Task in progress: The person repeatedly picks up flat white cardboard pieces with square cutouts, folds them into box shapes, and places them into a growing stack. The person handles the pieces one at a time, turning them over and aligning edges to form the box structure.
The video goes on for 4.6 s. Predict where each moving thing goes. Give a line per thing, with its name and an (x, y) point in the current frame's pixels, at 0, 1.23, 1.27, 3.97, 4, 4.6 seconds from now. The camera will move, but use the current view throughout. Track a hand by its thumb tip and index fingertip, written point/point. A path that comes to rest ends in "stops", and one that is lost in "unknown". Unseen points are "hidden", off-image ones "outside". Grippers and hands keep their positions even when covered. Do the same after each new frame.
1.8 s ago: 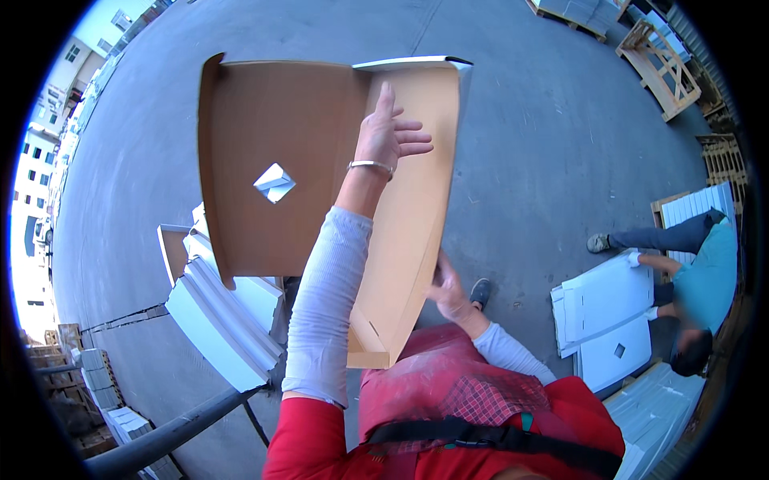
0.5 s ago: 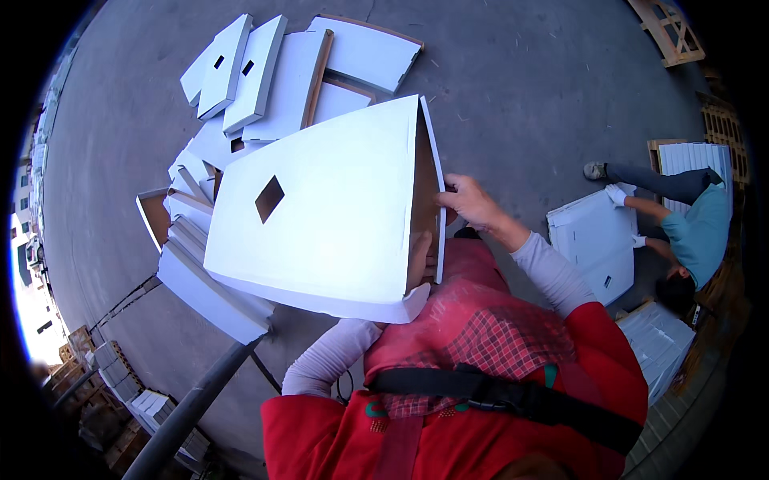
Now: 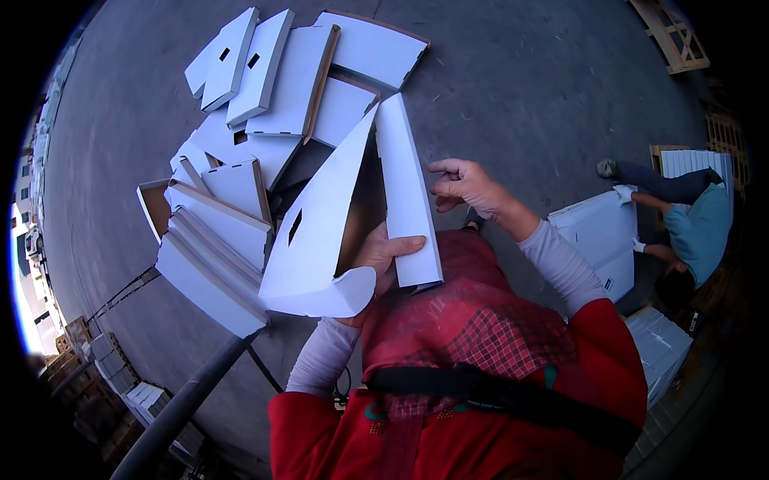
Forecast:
white cardboard box with diamond cutout: (354, 210) (563, 191) (563, 194) (485, 33) stops
white cardboard box with diamond cutout: (297, 82) (297, 82) (297, 82) (312, 35) (324, 37) (309, 99)
left hand: (422, 238)/(423, 215) (352, 156)/(348, 159) (347, 156)/(342, 159) outside outside outside
right hand: (434, 180)/(428, 178) (561, 238)/(561, 239) (557, 238)/(557, 238) (346, 22)/outside (347, 28)/outside (383, 39)/(382, 10)

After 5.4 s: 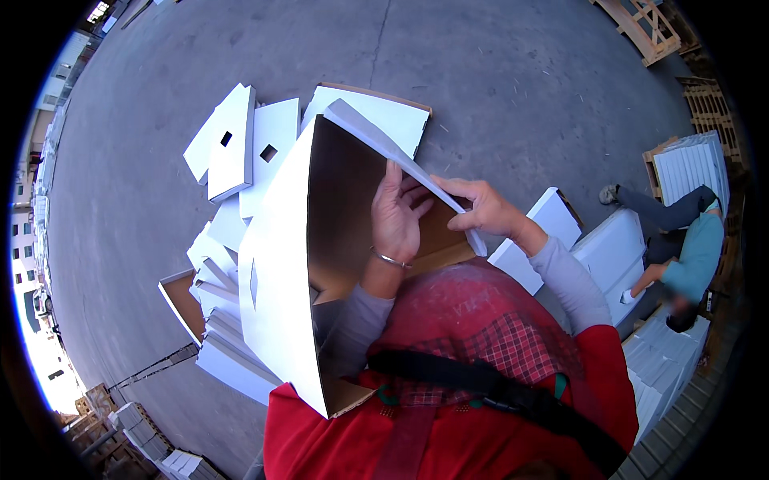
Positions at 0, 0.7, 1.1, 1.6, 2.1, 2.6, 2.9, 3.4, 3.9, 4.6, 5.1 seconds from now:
white cardboard box with diamond cutout: (336, 240) (376, 195) (382, 198) (391, 186) (416, 139) (429, 126) (391, 113) (379, 122) (362, 151) (391, 156) (400, 154)
left hand: (387, 165)/(408, 164) (371, 188)/(389, 195) (423, 177)/(427, 175) (430, 164)/(430, 166) (437, 168)/(433, 154) (440, 220)/(429, 206) (438, 96)/(435, 98) outside (478, 244)/(486, 205) (466, 124)/(457, 114) (472, 164)/(460, 128)
right hand: (452, 225)/(432, 179) (461, 220)/(451, 191) (452, 215)/(443, 199) (455, 219)/(458, 168) (505, 181)/(508, 147) (542, 136)/(538, 109) (507, 163)/(524, 107) (515, 192)/(533, 158) (504, 147)/(501, 126) (448, 191)/(478, 152) (479, 197)/(486, 160)

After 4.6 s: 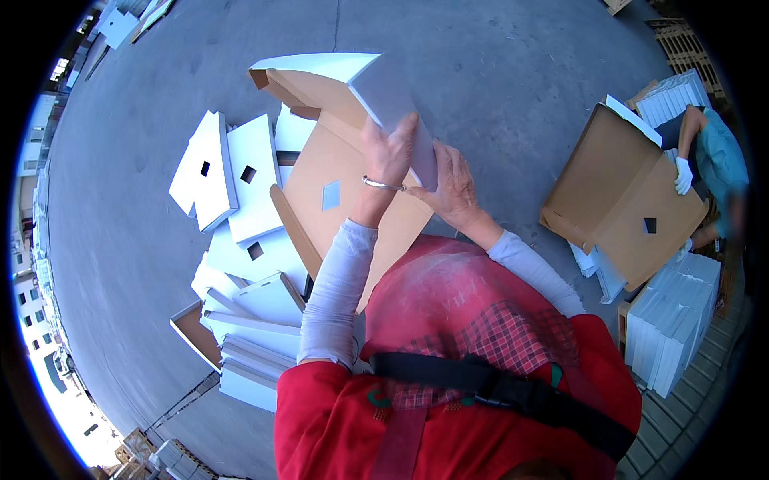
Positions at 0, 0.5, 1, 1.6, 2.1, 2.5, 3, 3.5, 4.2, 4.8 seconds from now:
white cardboard box with diamond cutout: (348, 162) (356, 159) (386, 182) (449, 173) (544, 198) (534, 216) (516, 207) (513, 206) (526, 191) (526, 191)
white cardboard box with diamond cutout: (286, 176) (286, 176) (286, 176) (286, 176) (286, 176) (286, 176) (286, 176) (319, 212) (364, 181) (400, 195)
left hand: (413, 113)/(403, 105) (424, 158)/(409, 119) (459, 154)/(440, 143) (554, 238)/(560, 219) (395, 232)/(389, 228) (370, 186)/(366, 172) (364, 195)/(365, 182) (359, 242)/(360, 232) (346, 241)/(349, 219) (446, 264)/(444, 262)
right hand: (414, 185)/(436, 139) (448, 185)/(448, 145) (433, 217)/(455, 172) (535, 199)/(539, 189) (566, 273)/(566, 272) (543, 295)/(539, 299) (507, 277)/(512, 274) (505, 269)/(506, 267) (459, 224)/(458, 225) (473, 194)/(486, 182)

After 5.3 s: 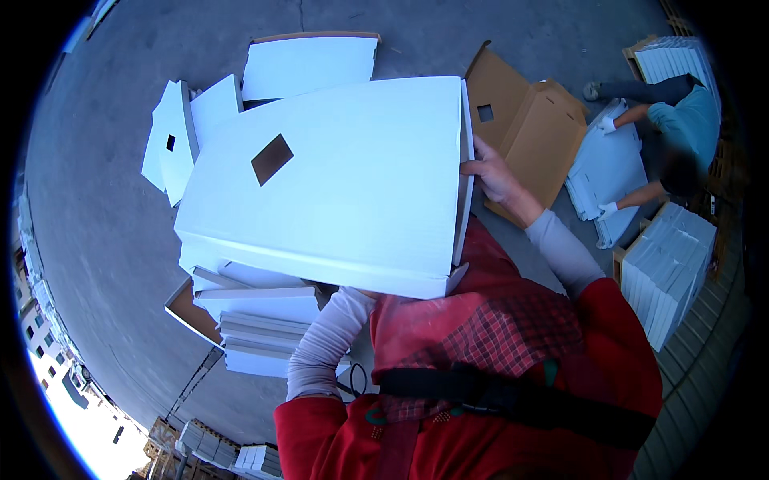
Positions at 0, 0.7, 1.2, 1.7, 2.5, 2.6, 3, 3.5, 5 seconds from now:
white cardboard box with diamond cutout: (330, 186) (330, 178) (332, 160) (354, 157) (386, 117) (403, 106) (463, 73) outside (334, 102)
left hand: (434, 227)/(442, 215) (463, 215)/(476, 219) (492, 223)/(497, 230) (468, 249)/(499, 255) (489, 209)/(478, 187) (503, 216)/(489, 174) (460, 229)/(430, 151) (439, 92)/(430, 78) (463, 81)/(451, 42)
right hand: (459, 166)/(454, 130) (464, 115)/(453, 63) (483, 113)/(471, 48) (477, 131)/(475, 48) (461, 124)/(453, 67) (481, 115)/(470, 64) (554, 79)/(541, 38) unknown

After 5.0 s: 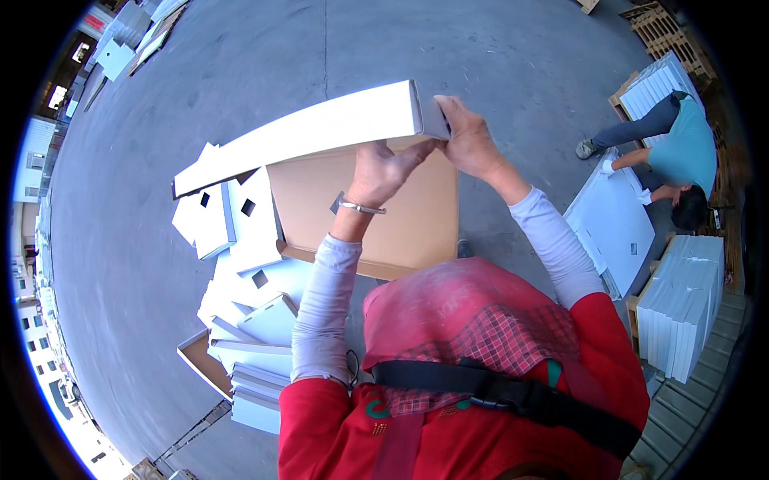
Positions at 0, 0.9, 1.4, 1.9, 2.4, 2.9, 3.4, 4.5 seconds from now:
white cardboard box with diamond cutout: (348, 174) (335, 191) (343, 192) (346, 185) (377, 182) (381, 128) (470, 174) (508, 217)
left hand: (429, 146)/(419, 120) (433, 168)/(411, 141) (441, 175)/(417, 151) (440, 129)/(406, 118) (464, 138)/(456, 99) (352, 48)/(384, 50) (373, 211)/(385, 210) (378, 170)/(375, 163)
right hand: (434, 130)/(432, 101) (426, 161)/(404, 118) (428, 153)/(415, 107) (404, 124)/(459, 86) (418, 113)/(474, 68) (479, 97)/(484, 84) (586, 208)/(584, 212) (519, 285)/(517, 291)

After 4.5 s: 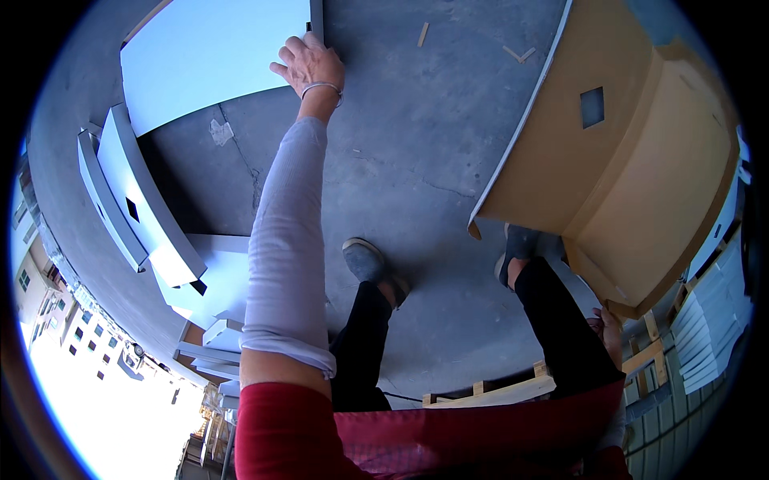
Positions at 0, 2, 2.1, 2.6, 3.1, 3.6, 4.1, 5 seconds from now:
white cardboard box with diamond cutout: (216, 54) (348, 310) (353, 315) (366, 326) (289, 295) (187, 297) (256, 212) (229, 333)
left hand: (323, 52)/(311, 38) outside outside outside unknown
right hand: (606, 305)/(598, 308) outside outside outside/(170, 461) unknown

